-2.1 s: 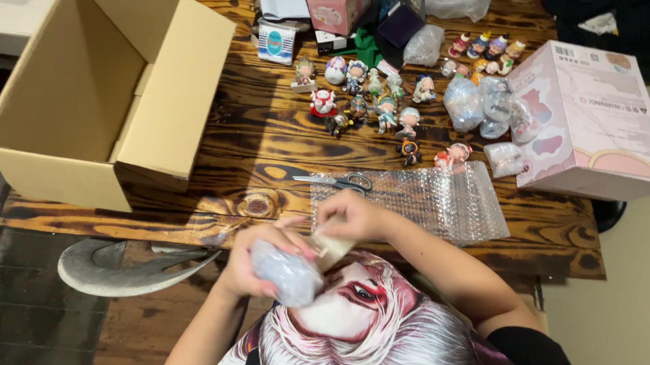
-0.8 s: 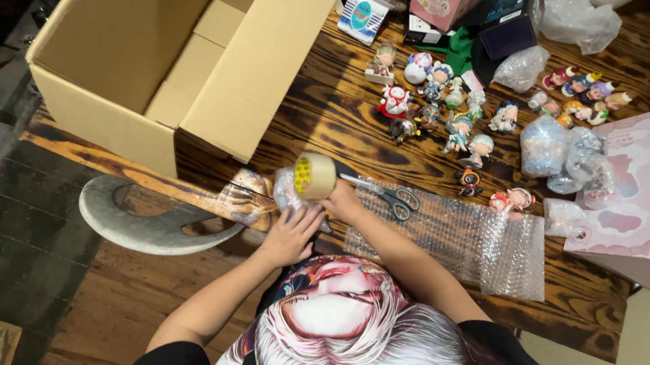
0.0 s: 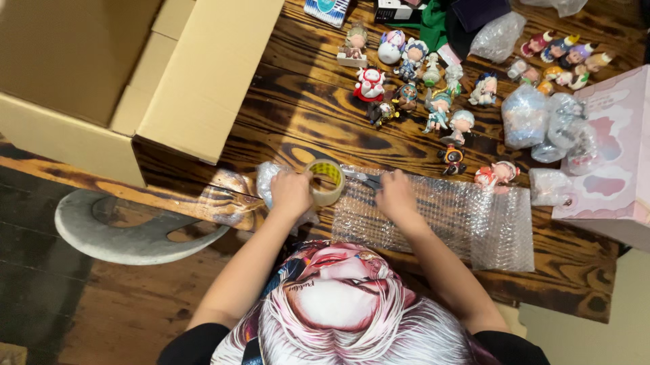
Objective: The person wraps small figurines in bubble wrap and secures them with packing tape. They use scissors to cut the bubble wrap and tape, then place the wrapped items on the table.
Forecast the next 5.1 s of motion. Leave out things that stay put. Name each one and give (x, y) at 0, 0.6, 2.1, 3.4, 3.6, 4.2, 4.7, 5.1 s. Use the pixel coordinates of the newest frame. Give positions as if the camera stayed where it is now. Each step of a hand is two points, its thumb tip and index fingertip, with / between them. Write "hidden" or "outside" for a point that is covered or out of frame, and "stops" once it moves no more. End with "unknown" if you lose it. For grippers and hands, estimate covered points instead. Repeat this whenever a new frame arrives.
bubble-wrapped pale blue figurine: (280, 190) (291, 203) (293, 186) (587, 127) (602, 121) (611, 123) stops
roll of packing tape: (324, 181) (290, 161) (261, 149) (331, 185) (342, 189) (467, 197) (392, 182) (360, 132)
gray-handled scissors: (368, 179) (377, 187) (351, 149) stops
left hand: (304, 192)/(309, 179) (289, 189)/(291, 175) (271, 173)/(273, 160) (343, 209)/(346, 182) (360, 211)/(360, 184) (437, 202)/(442, 199) (372, 170)/(368, 172) (300, 106)/(295, 110)
right hand: (382, 195)/(385, 179) (393, 205)/(392, 190) (308, 206)/(307, 168) (610, 115)/(596, 112) (606, 106)/(633, 102) (515, 194)/(505, 155) (411, 172)/(419, 176) (360, 123)/(374, 122)

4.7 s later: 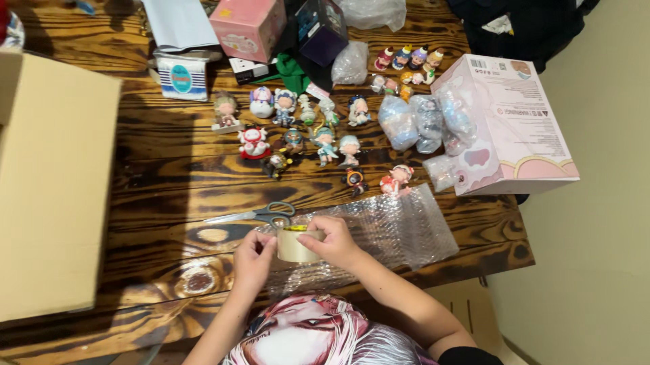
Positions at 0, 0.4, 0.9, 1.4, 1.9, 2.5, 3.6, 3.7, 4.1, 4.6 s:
roll of packing tape: (299, 243) (249, 207) (215, 181) (221, 185) stops
black and yellow figurine: (276, 164) (276, 164) (276, 164) (271, 159) (282, 166) (280, 167) (305, 264) (306, 261) (305, 273) (317, 272)
bubble wrap sheet: (364, 237) (364, 237) (364, 237) (364, 237) (364, 237) (364, 237) (364, 237) (364, 237) (369, 244) (383, 248)
left hand: (274, 241)/(272, 243) (180, 207)/(177, 212) (185, 191)/(168, 176) (182, 193)/(168, 181) (239, 336)/(247, 316) (269, 353)/(276, 329) (284, 266)/(266, 262) (287, 268)/(272, 270) (292, 273)/(292, 281) (300, 306)/(327, 282)
right hand: (302, 239)/(312, 237) (238, 209)/(253, 200) (201, 180)/(216, 170) (258, 161)/(263, 148) (269, 169)/(274, 159) (262, 176)/(282, 155) (313, 281)/(299, 260) (312, 281)/(302, 257) (305, 297)/(310, 268) (326, 282)/(329, 273)

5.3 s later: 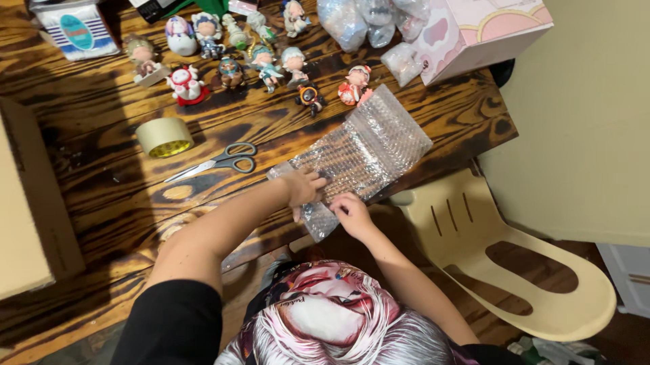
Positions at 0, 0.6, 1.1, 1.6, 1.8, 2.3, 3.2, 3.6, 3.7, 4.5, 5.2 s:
gray-handled scissors: (216, 163) (216, 163) (216, 163) (216, 163) (216, 163) (216, 163) (228, 162) (305, 257) (300, 278) (285, 270) (283, 269)
black and yellow figurine: (312, 193) (321, 199) hidden hidden hidden (218, 227) (216, 222) (212, 218) (212, 218) (216, 223) (218, 223)
bubble wrap sheet: (357, 159) (362, 156) (363, 147) (356, 155) (329, 172) (297, 190) (283, 190) stops
left hand: (292, 221)/(319, 200) (309, 209)/(324, 196) (333, 205)/(345, 170) (306, 203)/(328, 190) (272, 211)/(290, 207) (226, 252)/(235, 220) (223, 227)/(215, 221) (217, 224)/(212, 214) (220, 225)/(214, 215) (222, 230)/(219, 219) (224, 230)/(221, 219)
right hand: (335, 208)/(334, 207) (320, 214)/(333, 197) (341, 181)/(344, 176) (331, 195)/(332, 189) (311, 214)/(307, 196) (286, 229)/(275, 211) (244, 159)/(245, 153) (311, 273)/(312, 266) (316, 299)/(315, 295) (289, 292)/(290, 287) (286, 288)/(288, 284)

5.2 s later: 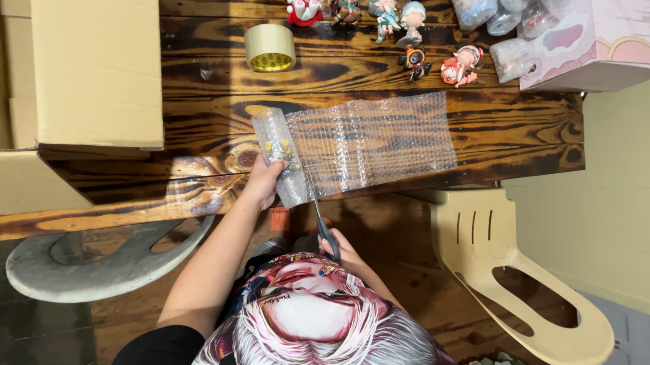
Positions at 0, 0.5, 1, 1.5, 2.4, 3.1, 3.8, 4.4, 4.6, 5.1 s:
roll of packing tape: (270, 48) (270, 48) (270, 48) (270, 48) (270, 48) (270, 48) (270, 48) (270, 48) (270, 48) (280, 59)
gray-handled scissors: (321, 222) (319, 221) (314, 210) (310, 198) (306, 177) (303, 151) (307, 119) (322, 128) stops
black and yellow figurine: (279, 154) (278, 153) (280, 154) (281, 157) (282, 160) (282, 158) (222, 145) (198, 169) (204, 167) (230, 91)
left hand: (285, 163)/(282, 151) (285, 163)/(281, 151) (286, 163)/(282, 151) (286, 167)/(286, 154) (286, 171)/(282, 155) (283, 169)/(287, 155) (222, 153)/(218, 132) (212, 176)/(196, 157) (230, 172)/(210, 158) (230, 104)/(240, 90)
right hand: (321, 241)/(320, 238) (317, 237)/(318, 236) (312, 228)/(314, 230) (310, 216)/(313, 220) (306, 194)/(307, 201) (305, 166)/(300, 174) (321, 143)/(330, 132) (204, 22)/(207, 18) (217, 32)/(215, 24) (245, 41)/(251, 41)

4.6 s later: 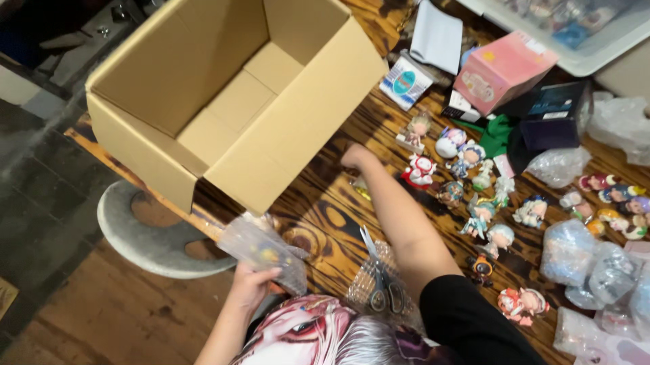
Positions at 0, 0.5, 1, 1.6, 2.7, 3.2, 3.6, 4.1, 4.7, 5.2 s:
roll of packing tape: (363, 188) (374, 214) (377, 233) (396, 263) (384, 261) (388, 256) (388, 257) (378, 261) (362, 217) (347, 206)
black and yellow figurine: (264, 254) (323, 228) (344, 231) (360, 260) (361, 234) (352, 248) (358, 252) (349, 236) (325, 209) (318, 202)
left hand: (279, 272)/(273, 250) (316, 234)/(331, 233) (334, 240)/(349, 248) (361, 273)/(370, 283) (370, 236)/(375, 223) (357, 248)/(366, 234) (358, 241)/(372, 238) (339, 204)/(352, 219) (338, 207)/(338, 199) (319, 188)/(330, 189)
right hand: (342, 162)/(345, 155) (357, 194)/(361, 195) (353, 214)/(355, 214) (362, 249)/(372, 229) (396, 232)/(418, 203) (401, 247)/(406, 260) (381, 249)/(397, 254) (369, 254)/(391, 264) (365, 209)/(373, 214) (369, 258)/(377, 252)

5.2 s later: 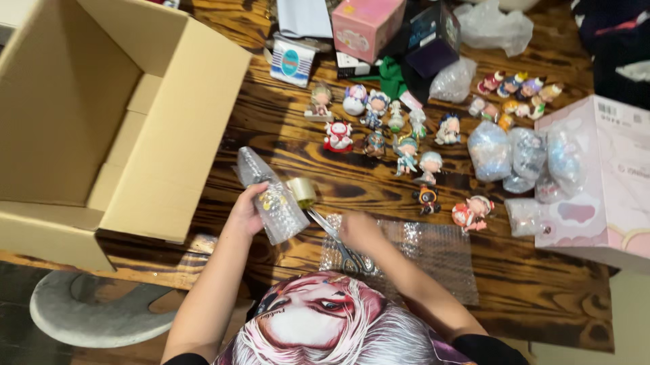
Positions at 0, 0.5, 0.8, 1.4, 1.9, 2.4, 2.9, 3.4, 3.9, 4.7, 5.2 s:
roll of packing tape: (301, 191) (303, 191) (302, 191) (303, 190) (303, 189) (301, 189) (299, 196) (271, 205) (286, 200) (267, 219) (267, 219)
gray-handled scissors: (338, 241) (343, 240) (343, 243) (326, 229) (320, 232) (358, 254) (358, 254) (358, 254) (358, 254) hidden hidden
black and yellow figurine: (271, 198) (272, 211) (271, 212) (274, 212) (273, 209) (271, 210) (264, 215) (240, 235) (247, 240) (218, 290) (185, 326)
left hand: (265, 185)/(278, 182) (262, 200)/(285, 192) (262, 204)/(284, 194) (264, 206)/(287, 195) (264, 201)/(289, 192) (261, 201)/(287, 191) (253, 208)/(278, 199) (228, 229)/(251, 215) (246, 237)/(244, 223) (210, 286)/(217, 271) (175, 328)/(176, 300)
right hand: (342, 229)/(347, 221) (354, 261)/(363, 254) (358, 268)/(365, 259) (351, 243)/(331, 251) (333, 248)/(322, 250) (356, 204)/(355, 201) (295, 194)/(279, 186) (255, 216)/(259, 199) (258, 219)/(260, 215) (228, 270)/(234, 233) (228, 269)/(224, 233)

